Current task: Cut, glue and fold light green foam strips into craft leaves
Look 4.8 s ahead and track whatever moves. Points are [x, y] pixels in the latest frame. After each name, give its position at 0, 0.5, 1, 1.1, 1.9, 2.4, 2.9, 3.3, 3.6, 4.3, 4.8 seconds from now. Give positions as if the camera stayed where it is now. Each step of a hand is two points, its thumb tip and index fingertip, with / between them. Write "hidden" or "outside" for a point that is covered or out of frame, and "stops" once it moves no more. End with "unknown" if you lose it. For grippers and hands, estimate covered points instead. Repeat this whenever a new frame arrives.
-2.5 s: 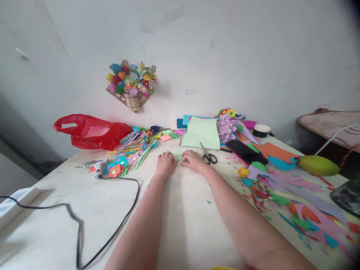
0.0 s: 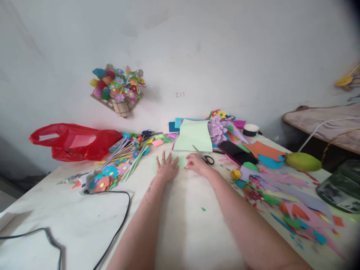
left hand: [178, 166]/[177, 157] [182, 166]/[181, 158] [182, 165]/[182, 158] [181, 165]/[182, 158] [184, 167]/[181, 168] [183, 167]/[181, 164] [183, 167]/[181, 161] [184, 167]/[181, 161] [178, 170]/[175, 164] [168, 170]/[166, 170] [170, 168]/[167, 170]
right hand: [186, 167]/[188, 168] [186, 166]/[188, 167] [191, 168]/[191, 167] [191, 167]/[191, 167] [189, 166]/[191, 167] [189, 167]/[193, 166] [193, 163]/[193, 164] [189, 166]/[191, 161] [189, 166]/[191, 161] [186, 166]/[191, 161] [176, 167]/[176, 161]

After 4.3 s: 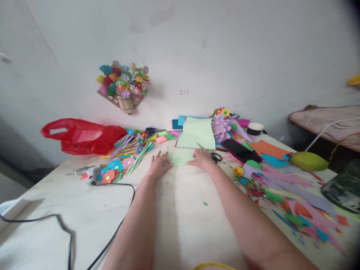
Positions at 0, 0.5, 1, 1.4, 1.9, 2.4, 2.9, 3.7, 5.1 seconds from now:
light green foam strip: [180, 158] [176, 156] [174, 157] [170, 159] stops
left hand: [171, 165]/[169, 166] [173, 164]/[170, 166] [169, 162]/[168, 165] [156, 161]/[158, 158] [158, 168]/[159, 164] [159, 166]/[158, 166] [157, 166]/[157, 166] [156, 165]/[155, 167] [155, 163]/[150, 154]
right hand: [189, 163]/[194, 158] [179, 163]/[179, 157] [175, 164]/[175, 155] [175, 164]/[174, 156] [172, 163]/[174, 155] [172, 163]/[174, 156] [168, 163]/[174, 155] [166, 164]/[175, 154] [159, 164]/[176, 153]

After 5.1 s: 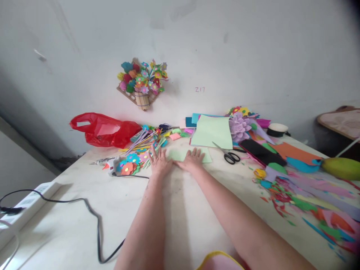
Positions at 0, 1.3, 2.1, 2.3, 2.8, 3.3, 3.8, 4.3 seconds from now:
light green foam strip: [183, 154] [185, 157] [186, 154] [187, 155] [190, 156] [195, 156] stops
left hand: [170, 159]/[165, 150] [169, 158]/[167, 149] [199, 166]/[192, 158] [190, 162]/[180, 156] [176, 161]/[171, 154] [188, 159]/[190, 156] stops
right hand: [174, 160]/[190, 150] [195, 160]/[196, 152] [197, 159]/[197, 152] [199, 159]/[198, 152] [207, 159]/[206, 152] [205, 159]/[201, 154] [200, 162]/[200, 165] [199, 162]/[200, 164]

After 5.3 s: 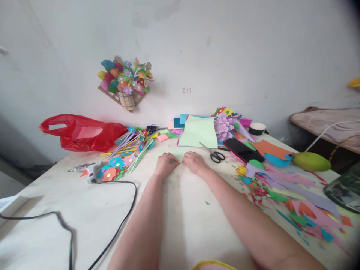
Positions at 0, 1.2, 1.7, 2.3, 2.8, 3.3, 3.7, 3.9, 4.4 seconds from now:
left hand: [178, 163]/[177, 162] [177, 161]/[175, 162] [177, 161]/[174, 162] [177, 160]/[174, 156] [178, 160]/[172, 156] [179, 161]/[171, 154] [179, 161]/[172, 154] [184, 160]/[179, 150] [184, 160]/[180, 152]
right hand: [184, 162]/[184, 164] [182, 160]/[185, 162] [181, 161]/[185, 162] [180, 161]/[185, 162] [186, 160]/[189, 162] [187, 161]/[191, 162] [190, 160]/[194, 162] [190, 160]/[194, 161] [195, 160]/[197, 161]

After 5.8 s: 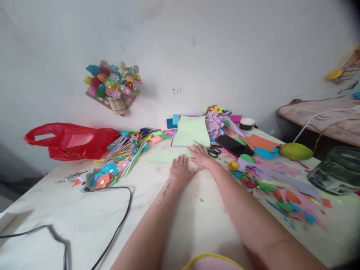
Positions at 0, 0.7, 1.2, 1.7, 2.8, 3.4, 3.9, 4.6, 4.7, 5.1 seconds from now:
light green foam strip: [173, 156] [173, 157] [169, 158] stops
left hand: [197, 168]/[188, 158] [161, 166]/[161, 165] [162, 166]/[162, 166] [162, 164]/[162, 165] [156, 167]/[155, 167] [155, 166]/[155, 168] [156, 165]/[152, 169] [159, 165]/[154, 157] stops
right hand: [190, 158]/[188, 148] [191, 159]/[188, 148] [175, 163]/[173, 160] [168, 165]/[169, 164] [168, 164]/[170, 164] [168, 164]/[170, 164] stops

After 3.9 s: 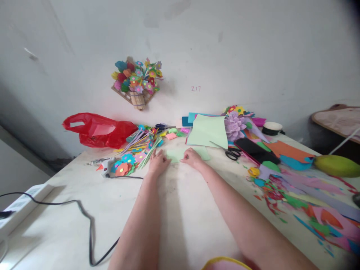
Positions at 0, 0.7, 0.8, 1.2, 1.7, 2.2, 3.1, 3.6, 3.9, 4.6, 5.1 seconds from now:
light green foam strip: [180, 155] [180, 155] [180, 155] [180, 155] [180, 155] [180, 154] [184, 155] [185, 154] [184, 154] [188, 155] [191, 153]
left hand: [170, 161]/[166, 163] [173, 161]/[169, 152] [175, 161]/[170, 151] [175, 160]/[168, 150] [170, 160]/[164, 151] [172, 161]/[163, 152] [171, 160]/[163, 152] [180, 158]/[173, 152] [175, 159]/[169, 153] [172, 158]/[171, 147] [194, 165]/[195, 158]
right hand: [181, 161]/[185, 160] [179, 161]/[184, 160] [179, 160]/[184, 160] [179, 160]/[183, 160] [178, 160]/[183, 160] [175, 159]/[184, 158] [195, 159]/[198, 158] [191, 159]/[197, 159] [194, 158]/[198, 158] [208, 156]/[206, 152] [207, 154]/[206, 154]

